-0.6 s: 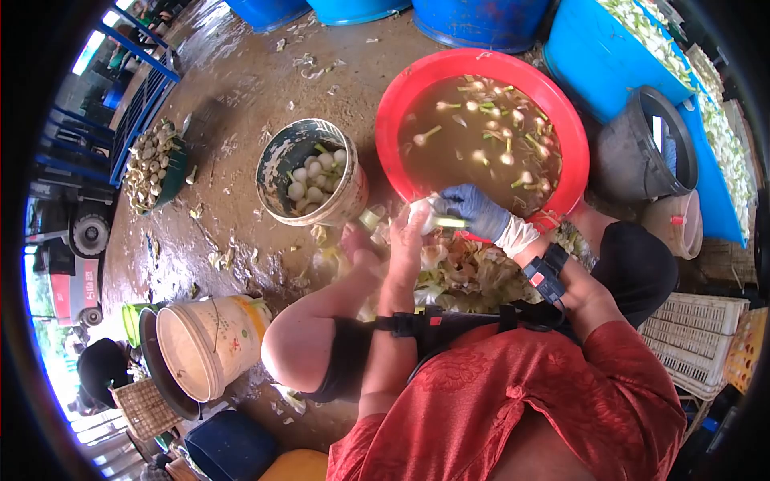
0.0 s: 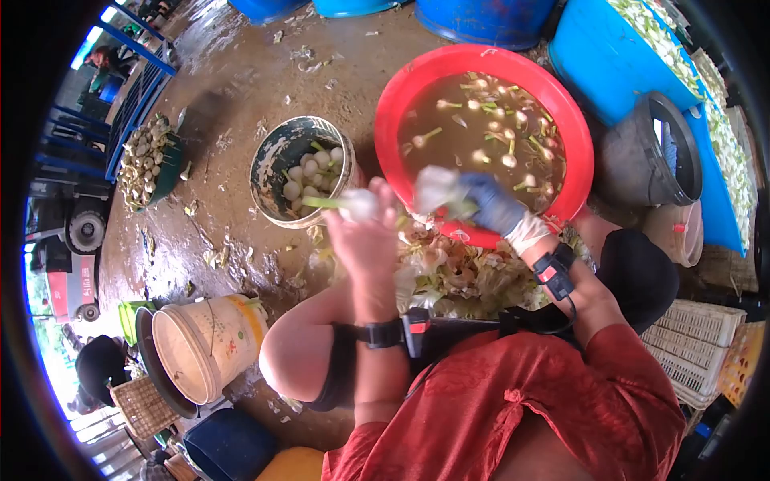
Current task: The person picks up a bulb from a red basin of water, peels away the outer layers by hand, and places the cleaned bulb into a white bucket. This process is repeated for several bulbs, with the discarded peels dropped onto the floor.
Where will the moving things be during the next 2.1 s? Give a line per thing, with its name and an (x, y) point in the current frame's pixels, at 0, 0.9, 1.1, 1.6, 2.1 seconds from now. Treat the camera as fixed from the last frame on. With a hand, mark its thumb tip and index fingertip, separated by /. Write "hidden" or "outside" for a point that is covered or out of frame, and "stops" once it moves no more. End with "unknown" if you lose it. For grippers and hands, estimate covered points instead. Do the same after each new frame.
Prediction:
round white bulb: (436, 188) (405, 179) (406, 199) (417, 216) (427, 221)
left hand: (355, 202)/(370, 188) (393, 196)/(393, 191) (404, 199)/(402, 188) (420, 226)/(414, 207) (427, 229)/(426, 207)
right hand: (458, 183)/(444, 186) (407, 190)/(400, 177) (415, 209)/(404, 192) (431, 215)/(434, 208) (450, 204)/(452, 196)

